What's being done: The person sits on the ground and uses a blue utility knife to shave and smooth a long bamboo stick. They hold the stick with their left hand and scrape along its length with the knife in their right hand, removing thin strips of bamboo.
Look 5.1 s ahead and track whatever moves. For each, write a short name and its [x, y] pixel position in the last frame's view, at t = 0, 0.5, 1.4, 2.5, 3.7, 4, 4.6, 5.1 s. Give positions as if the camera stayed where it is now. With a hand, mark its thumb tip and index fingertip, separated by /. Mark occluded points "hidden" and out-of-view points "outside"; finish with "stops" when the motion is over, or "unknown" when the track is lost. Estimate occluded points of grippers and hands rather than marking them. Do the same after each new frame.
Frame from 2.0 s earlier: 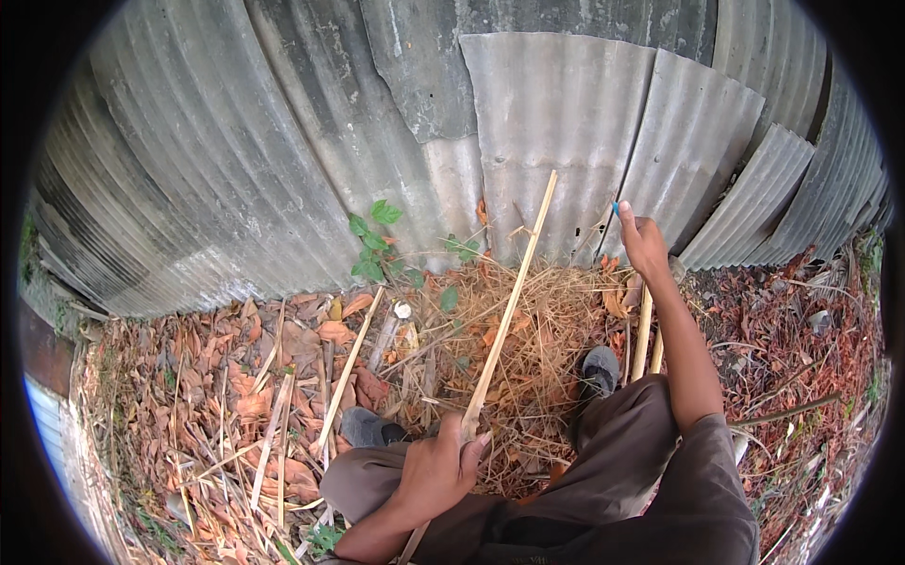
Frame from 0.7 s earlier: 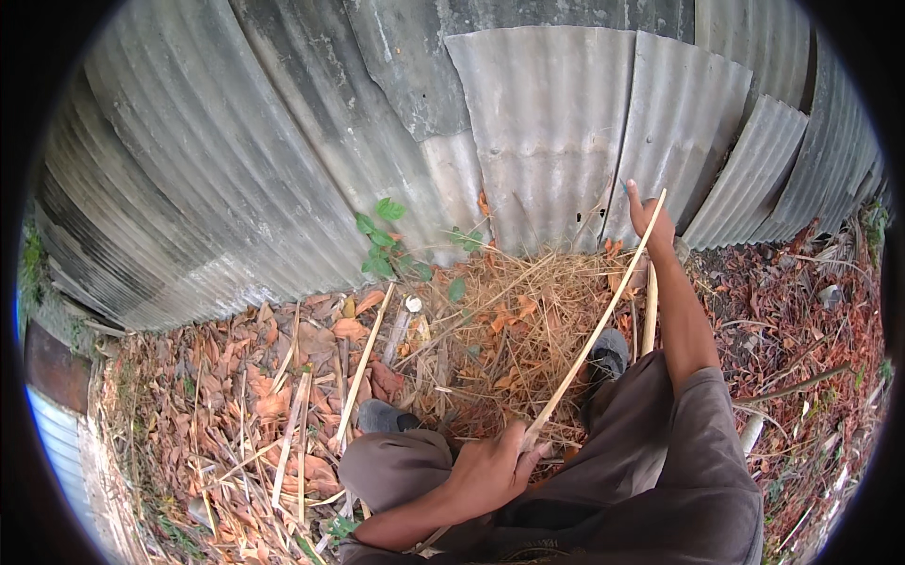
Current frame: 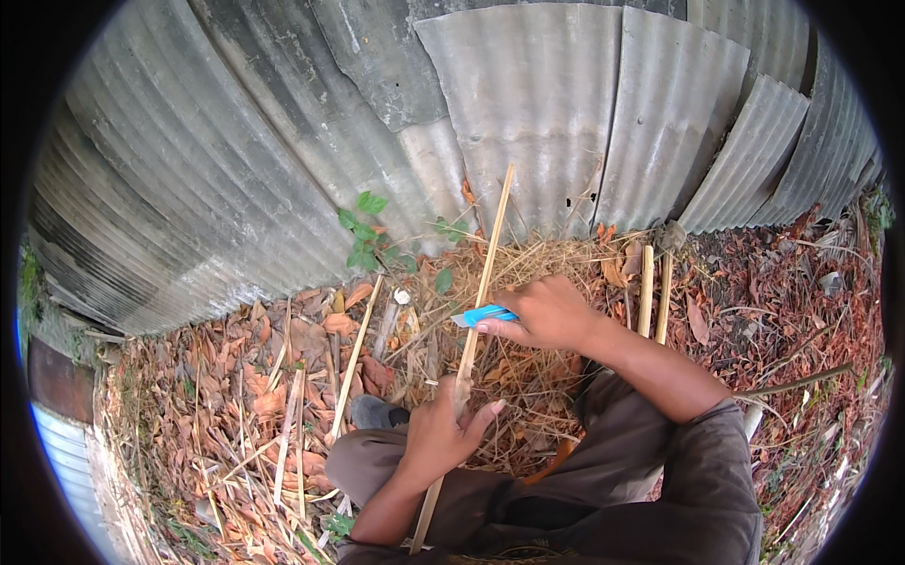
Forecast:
long flat bamboo strip: [470, 353] [447, 358] [437, 354] [447, 357] [445, 371] [455, 377] [440, 366] [454, 365]
blue utility knife: [488, 315] [423, 352] [445, 307] [610, 205] [466, 264] [491, 241] [432, 348] [484, 271]
left hand: [498, 405]/[465, 391] [473, 412]/[437, 393] [464, 406]/[430, 387] [470, 418]/[451, 402] [461, 412]/[459, 408] [449, 419]/[465, 426] [432, 415]/[435, 430] [444, 417]/[445, 433]
right hand: [483, 333]/[509, 311] [465, 350]/[511, 323] [458, 323]/[503, 284] [595, 190]/[624, 221] [470, 272]/[516, 267] [490, 237]/[534, 245] [461, 343]/[501, 321] [487, 275]/[532, 272]

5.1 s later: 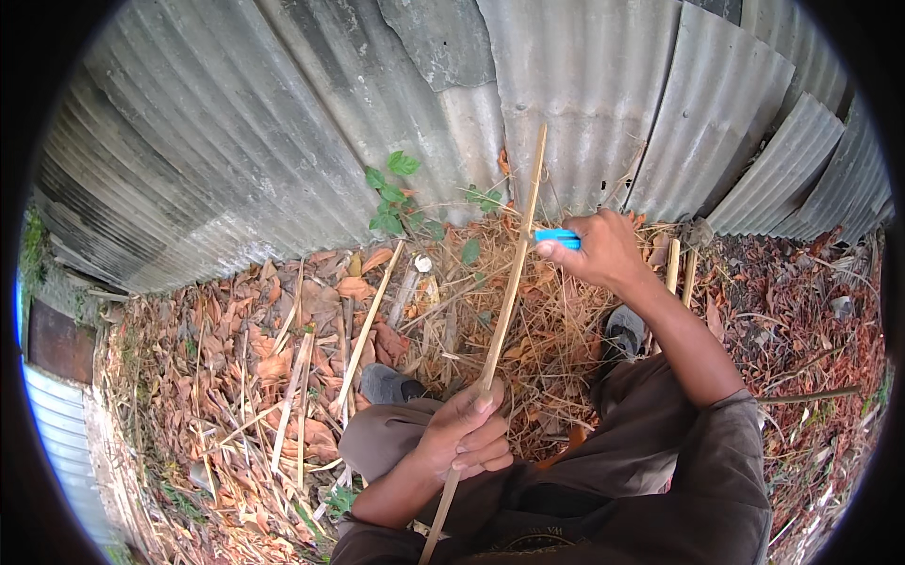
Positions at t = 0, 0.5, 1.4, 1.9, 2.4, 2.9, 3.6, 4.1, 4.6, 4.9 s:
long flat bamboo strip: [499, 339] [531, 352] [456, 279] [451, 241] [445, 279] [448, 305] [418, 323] [415, 334] [426, 347] [395, 339]
blue utility knife: [557, 239] [628, 173] [643, 411] [632, 473] [632, 473] hidden hidden hidden hidden hidden
machete with wooden handle: hidden hidden [657, 447] [661, 444] [656, 448] [674, 435] [589, 266] [470, 332] [479, 344] [462, 336]
left hand: [484, 396]/[482, 412] [507, 418]/[504, 431] [468, 320]/[482, 317] [503, 297]/[499, 288] [435, 252]/[436, 248] [354, 214]/[394, 232] [351, 229]/[362, 248] [348, 257]/[359, 271] [368, 271]/[382, 288] [298, 273]/[331, 292]
right hand: [535, 247]/[574, 250] [598, 165]/[624, 199] [587, 464]/[590, 465] [638, 468]/[648, 470] [623, 486]/[638, 486] [657, 460]/[657, 466] [561, 389]/[560, 366] [478, 395]/[485, 374] [496, 390]/[502, 364] [474, 377]/[481, 350]

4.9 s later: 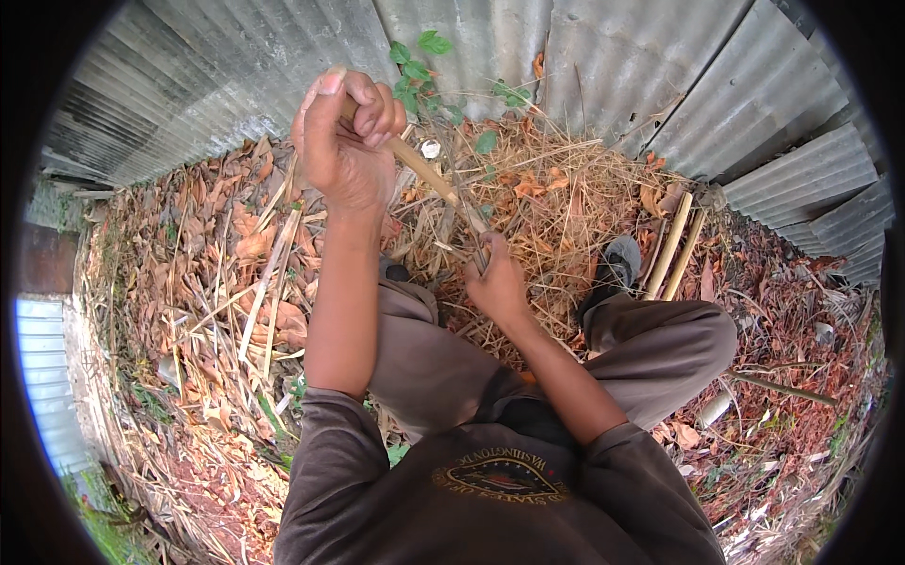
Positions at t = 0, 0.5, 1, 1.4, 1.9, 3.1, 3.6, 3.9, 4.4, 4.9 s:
long flat bamboo strip: [424, 171] [419, 174] [383, 175] [370, 173] [361, 180] [379, 172] [389, 188] [378, 188] [371, 183] [393, 201]
machete with wooden handle: [468, 219] [446, 209] [421, 223] [467, 243] [414, 224] [430, 209] [433, 230] [482, 247] [431, 211] [451, 231]
left hand: [327, 77]/[360, 105] [407, 76]/[393, 130] [332, 93]/[344, 141] [311, 98]/[321, 144] [299, 110]/[313, 150] [323, 101]/[332, 140] [323, 106]/[334, 145] [309, 113]/[330, 143] [291, 137]/[301, 154] [311, 138]/[318, 142]
right hand: [475, 263]/[486, 237] [449, 253]/[458, 245] [424, 256]/[429, 247] [469, 292]/[473, 287] [417, 265]/[423, 256] [431, 262]/[436, 253] [436, 264]/[443, 260] [491, 294]/[494, 291] [446, 289]/[447, 279] [442, 272]/[445, 264]

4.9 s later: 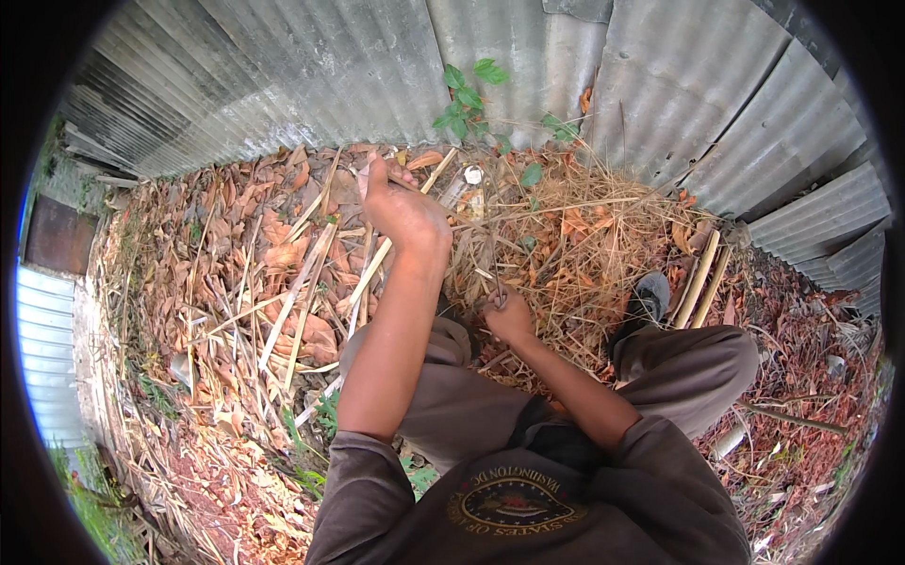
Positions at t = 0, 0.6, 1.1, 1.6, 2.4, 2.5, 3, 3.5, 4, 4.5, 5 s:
long flat bamboo strip: [455, 230] [480, 219] [476, 206] [477, 210] [499, 212] [498, 212] [496, 216] [514, 217] [520, 221] [519, 224] [523, 241]
machete with wooden handle: [495, 261] [512, 285] [494, 250] [486, 235] [504, 234] [469, 200] [534, 187] [686, 210] [659, 240] [611, 237] [590, 273]
left hand: [374, 158]/[381, 162] [400, 134]/[404, 141] [396, 131]/[413, 167] [392, 144]/[418, 183] [440, 144]/[447, 184] [446, 148]/[450, 189] [446, 150]/[449, 194] [463, 136]/[470, 180] [480, 136]/[487, 177] [465, 135]/[479, 177] [508, 192]/[499, 244]
right hand: [485, 301]/[488, 293] [503, 304]/[511, 301] [492, 289]/[495, 286] [475, 275]/[484, 262] [510, 294]/[513, 288] [488, 272]/[491, 266] [511, 257]/[507, 252] [574, 252]/[576, 236] [568, 280]/[569, 273] [540, 291]/[546, 279] [572, 316]/[573, 317]

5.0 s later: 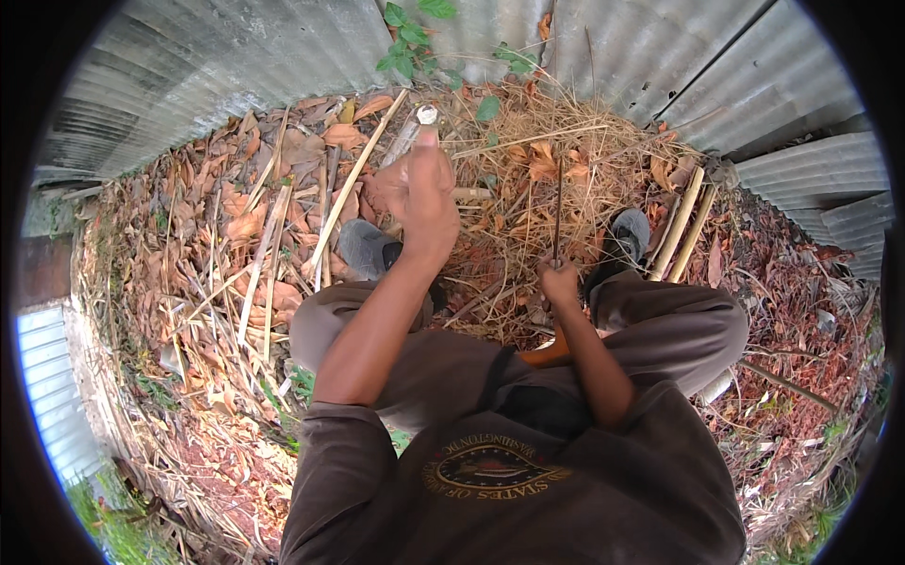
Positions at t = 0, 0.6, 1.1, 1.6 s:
long flat bamboo strip: [457, 192] [406, 250] [406, 201] [409, 300]
machete with wooden handle: [559, 212] [549, 206] [547, 207] [579, 208]
left hand: [432, 138]/[429, 197] [231, 338]/[280, 353] [305, 112]/[314, 167] [194, 227]/[237, 303]

